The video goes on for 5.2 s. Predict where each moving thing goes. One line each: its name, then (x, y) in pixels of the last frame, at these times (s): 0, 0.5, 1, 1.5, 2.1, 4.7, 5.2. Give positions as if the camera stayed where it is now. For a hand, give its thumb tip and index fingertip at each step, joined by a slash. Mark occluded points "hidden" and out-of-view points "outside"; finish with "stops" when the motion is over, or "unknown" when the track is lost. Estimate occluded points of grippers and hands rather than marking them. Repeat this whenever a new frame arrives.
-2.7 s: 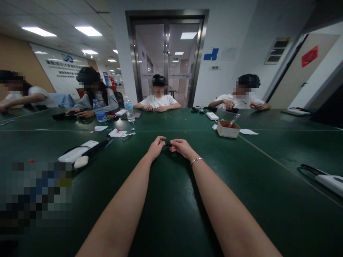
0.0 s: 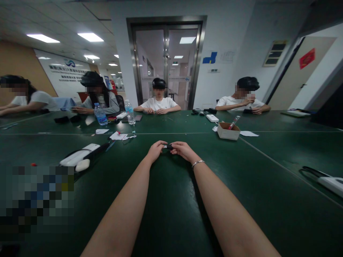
black key fob with metal ring: hidden hidden hidden hidden hidden (131, 186) (161, 148)
left hand: (163, 146)/(167, 144) (164, 144)/(167, 145) (163, 143)/(164, 145) (164, 144)/(164, 146) (168, 145)/(165, 147) (129, 187)/(137, 181) (168, 149)/(167, 145)
right hand: (171, 146)/(170, 145) (171, 146)/(170, 145) (171, 147)/(170, 144) (172, 147)/(171, 144) (165, 151)/(168, 148) unknown

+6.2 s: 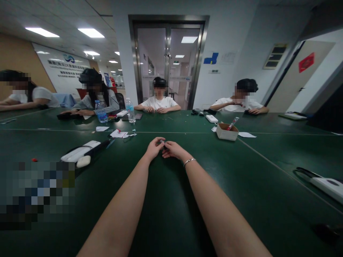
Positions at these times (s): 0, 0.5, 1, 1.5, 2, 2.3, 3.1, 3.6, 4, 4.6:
left hand: (165, 143)/(165, 140) (167, 143)/(164, 144) (164, 140)/(162, 146) stops
right hand: (165, 144)/(163, 146) (169, 145)/(170, 141) stops

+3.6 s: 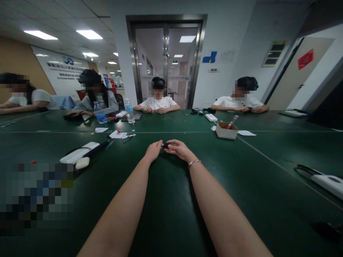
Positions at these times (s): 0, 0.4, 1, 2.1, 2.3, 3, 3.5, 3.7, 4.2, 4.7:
left hand: (162, 140)/(162, 149) (161, 140)/(161, 149) (160, 139)/(160, 148) (162, 142)/(163, 141) stops

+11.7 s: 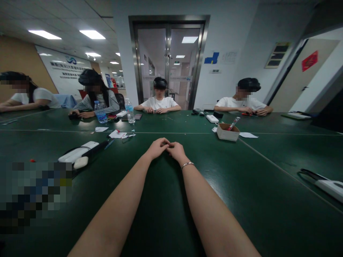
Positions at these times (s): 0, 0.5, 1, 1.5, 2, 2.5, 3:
left hand: (169, 146)/(171, 145) (166, 146)/(167, 144) (164, 144)/(164, 143) (165, 143)/(164, 145) (162, 140)/(160, 151) (165, 143)/(162, 147) (164, 142)/(164, 142)
right hand: (166, 149)/(167, 149) (167, 149)/(166, 146) (169, 145)/(169, 142) stops

